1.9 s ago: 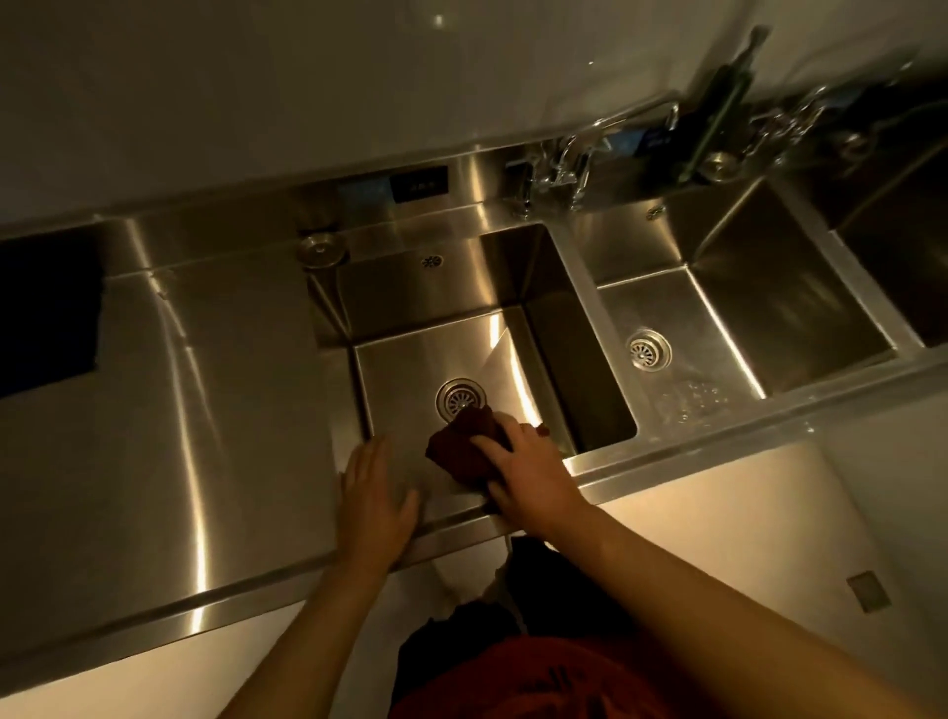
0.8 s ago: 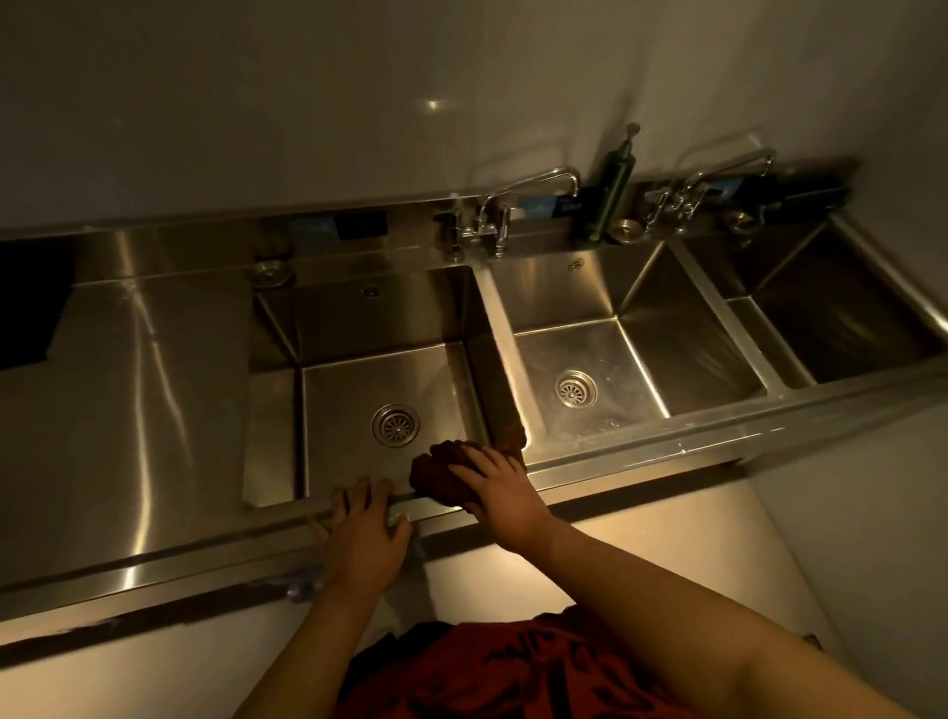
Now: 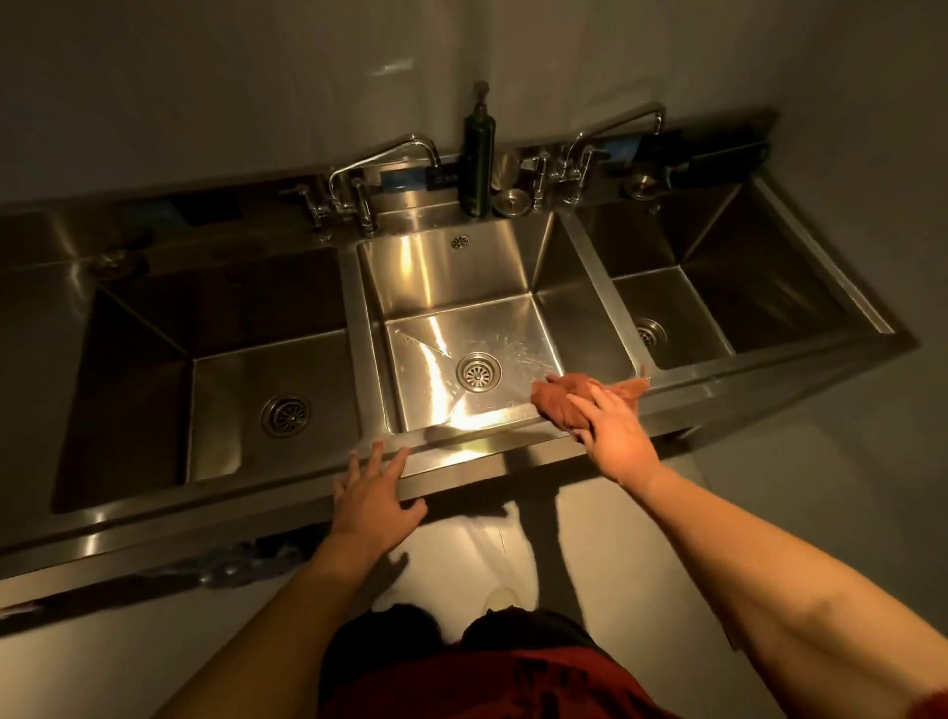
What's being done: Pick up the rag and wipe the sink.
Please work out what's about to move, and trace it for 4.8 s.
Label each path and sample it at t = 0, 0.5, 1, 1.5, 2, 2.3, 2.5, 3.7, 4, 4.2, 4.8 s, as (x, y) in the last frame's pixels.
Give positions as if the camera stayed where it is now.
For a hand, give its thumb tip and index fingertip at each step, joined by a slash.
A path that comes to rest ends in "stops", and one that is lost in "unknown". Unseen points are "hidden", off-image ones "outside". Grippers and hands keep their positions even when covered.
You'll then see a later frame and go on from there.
dark red rag: (575, 400) (489, 423) (401, 444) (479, 417) (644, 379) (645, 379) (632, 362) (621, 359) (614, 370) (575, 383) (411, 425)
left hand: (426, 498)/(407, 441) (415, 513)/(400, 449) (384, 532)/(371, 464) (478, 496)/(458, 443) (623, 447)/(617, 394) (632, 433)/(627, 389) (626, 417)/(619, 390) (620, 414)/(594, 378) (583, 424)/(554, 393) (542, 440)/(516, 395) (387, 508)/(382, 456)
right hand: (580, 434)/(570, 396) (481, 456)/(481, 418) (398, 480)/(391, 442) (490, 452)/(470, 421) (656, 405)/(637, 371) (656, 408)/(639, 378) (645, 381)/(624, 357) (628, 381)/(615, 359) (617, 391)/(604, 370) (580, 410)/(566, 383) (412, 462)/(393, 432)

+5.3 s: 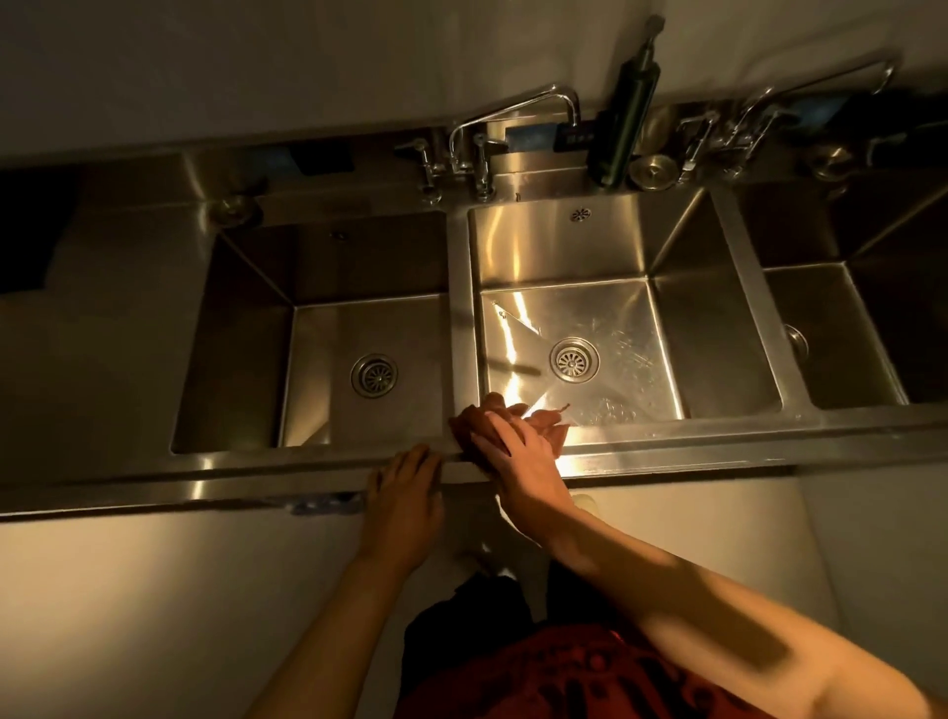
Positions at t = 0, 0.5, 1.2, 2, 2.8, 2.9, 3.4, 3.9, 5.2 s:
dark red rag: (501, 428) (520, 358) (506, 329) (491, 293) (494, 360) (494, 361) (508, 381) (536, 426) (644, 415)
left hand: (435, 495)/(438, 460) (474, 377)/(468, 338) (479, 273)/(466, 244) (474, 274)/(464, 244) (477, 273)/(463, 247) (478, 272)/(464, 246) (471, 273)/(459, 242) (477, 273)/(463, 240) (472, 280)/(459, 247)
right hand: (486, 457)/(473, 426) (527, 377)/(522, 351) (489, 333)/(497, 310) (474, 290)/(478, 280) (482, 391)/(490, 344) (484, 401)/(489, 345) (520, 406)/(501, 380) (510, 429)/(506, 434) (647, 423)/(634, 424)

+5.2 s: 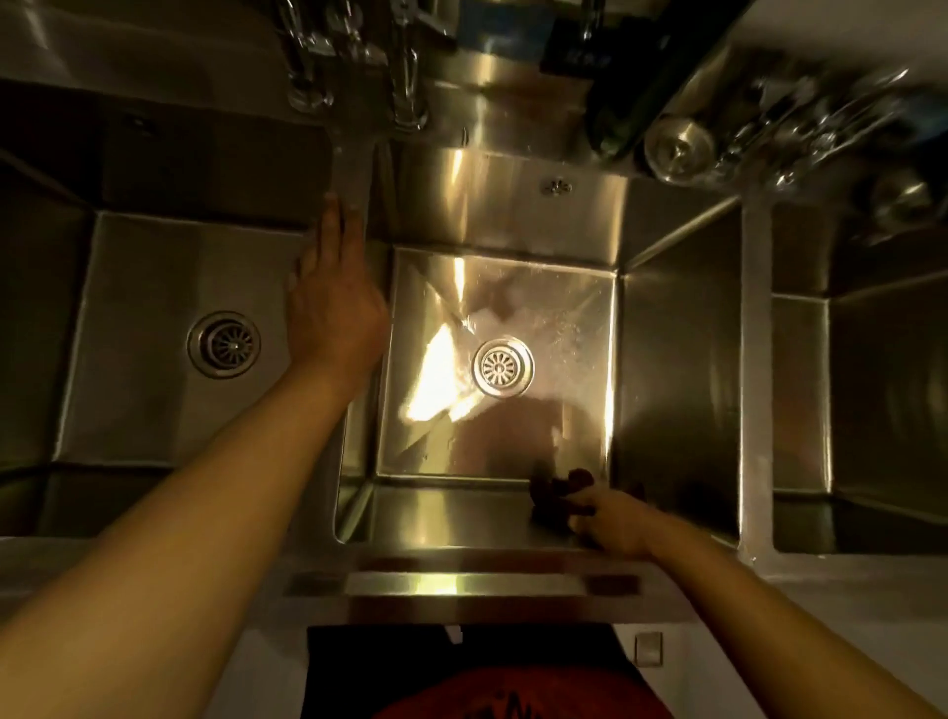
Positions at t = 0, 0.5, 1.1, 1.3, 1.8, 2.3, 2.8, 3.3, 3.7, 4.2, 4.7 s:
dark red rag: (570, 501) (645, 452) (648, 279) (656, 273) (614, 425) (584, 308) (539, 297) (431, 406) (567, 404) (487, 326) (450, 427)
left hand: (365, 277)/(351, 212) (391, 350)/(367, 280) (408, 363)/(384, 301) (409, 363)/(386, 312) (412, 364)/(387, 315) (411, 364)/(388, 337) (413, 362)/(394, 336) (416, 365)/(393, 336) (421, 377)/(391, 334) (420, 374)/(407, 347) (414, 373)/(399, 348)
right hand: (571, 519)/(555, 505) (646, 507)/(635, 489) (658, 332)/(636, 303) (668, 331)/(643, 302) (632, 467)/(627, 455) (587, 320)/(588, 295) (516, 309)/(531, 280) (426, 438)/(406, 419) (573, 429)/(551, 391) (469, 360)/(467, 325) (467, 455)/(435, 434)

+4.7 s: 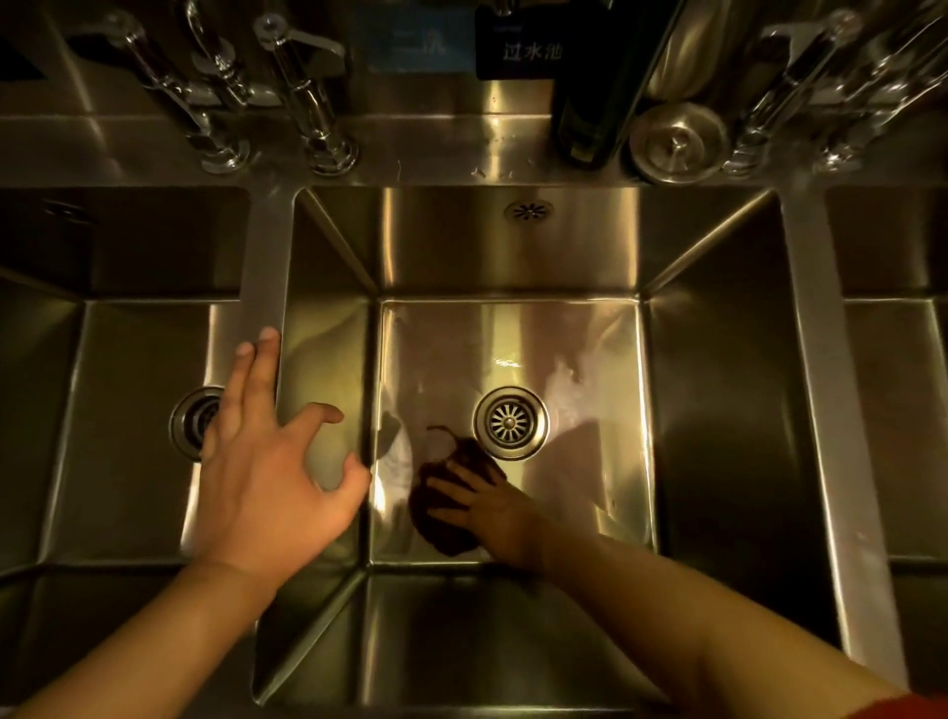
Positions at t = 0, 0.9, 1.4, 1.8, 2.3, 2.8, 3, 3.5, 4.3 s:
dark red rag: (453, 497) (561, 401) (578, 477) (593, 343) (469, 363) (537, 234) (520, 284) (608, 318) (394, 439)
left hand: (357, 461)/(344, 427) (357, 460)/(339, 436) (352, 460)/(337, 438) (353, 459)/(337, 440) (351, 460)/(338, 441) (355, 459)/(340, 439) (360, 465)/(342, 439) (352, 461)/(338, 441) (352, 457)/(337, 448)
right hand: (476, 530)/(435, 507) (554, 456)/(539, 405) (586, 521)/(561, 462) (574, 374)/(587, 318) (456, 388)/(445, 369) (543, 286)/(519, 220) (520, 316)/(507, 274) (608, 347)/(622, 301) (408, 478)/(381, 445)

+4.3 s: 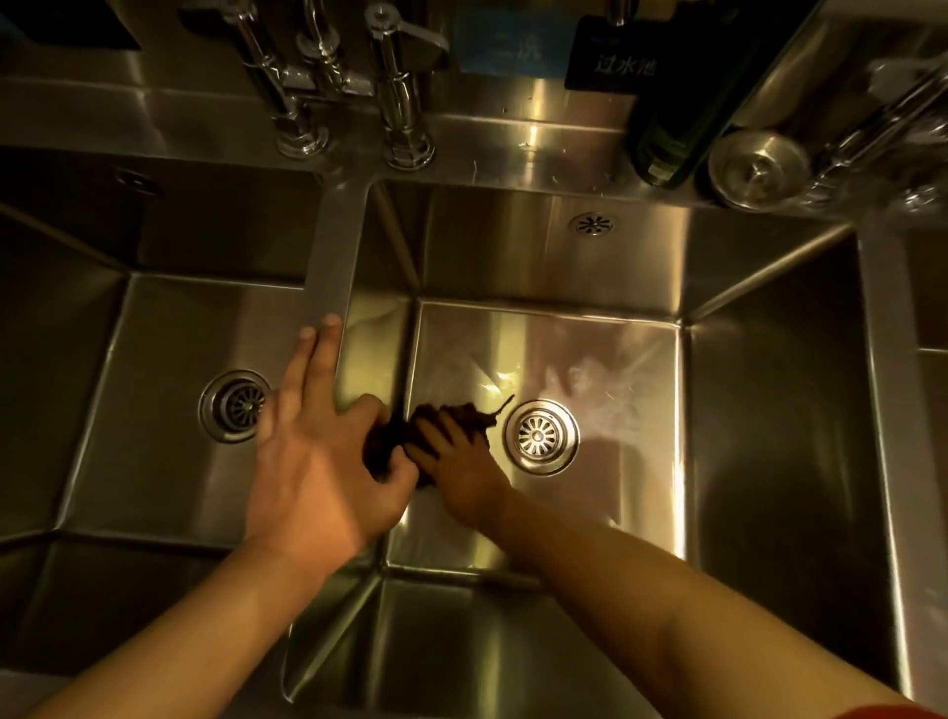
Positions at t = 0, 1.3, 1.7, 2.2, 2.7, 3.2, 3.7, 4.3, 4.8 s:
dark red rag: (422, 442) (433, 478) (414, 490) (445, 331) (563, 342) (647, 386) (548, 529) (541, 382) (572, 466)
right hand: (433, 482)/(409, 446) (433, 523)/(406, 491) (447, 516)/(415, 516) (442, 365)/(419, 327) (559, 376)/(546, 332) (626, 411)/(638, 363) (571, 575)/(521, 536) (529, 404)/(517, 387) (574, 507)/(546, 456)

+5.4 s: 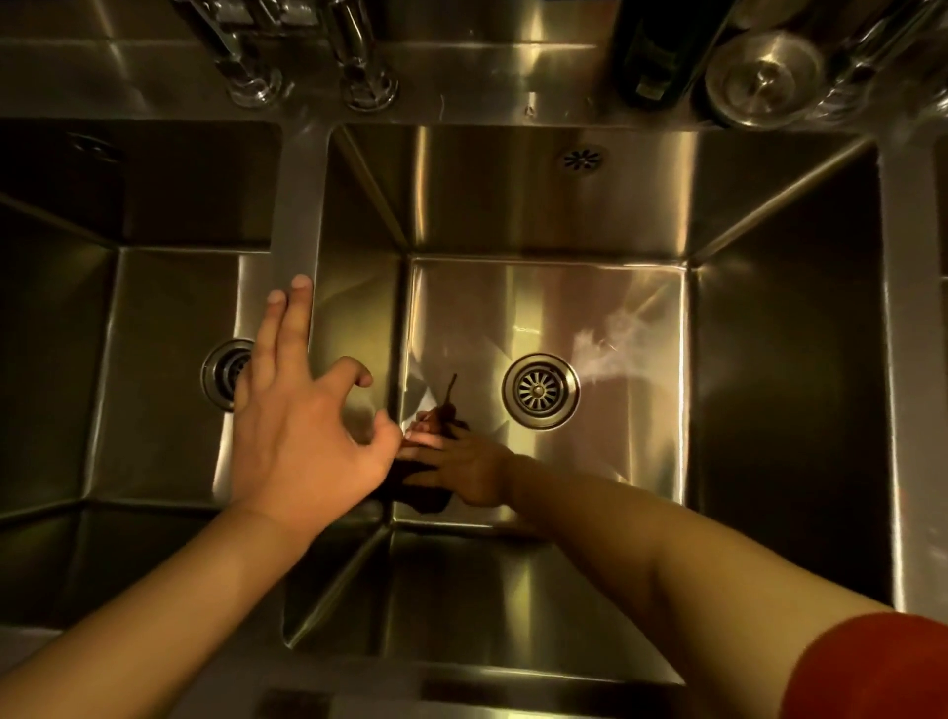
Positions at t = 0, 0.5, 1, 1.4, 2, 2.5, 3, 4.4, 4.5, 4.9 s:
dark red rag: (421, 460) (612, 343) (601, 491) (504, 493) (439, 475) (620, 482) (740, 573) outside outside outside
left hand: (386, 418)/(371, 398) (386, 418)/(370, 393) (388, 418)/(368, 395) (390, 417)/(367, 397) (384, 418)/(366, 397) (388, 415)/(366, 397) (395, 422)/(369, 367) outside/(583, 664) outside/(600, 649) outside/(764, 683)
right hand: (451, 482)/(417, 480) (602, 373)/(588, 339) (640, 538)/(594, 516) (519, 517)/(482, 505) (426, 500)/(415, 483) (623, 509)/(622, 455) (738, 632)/(766, 548) outside outside outside

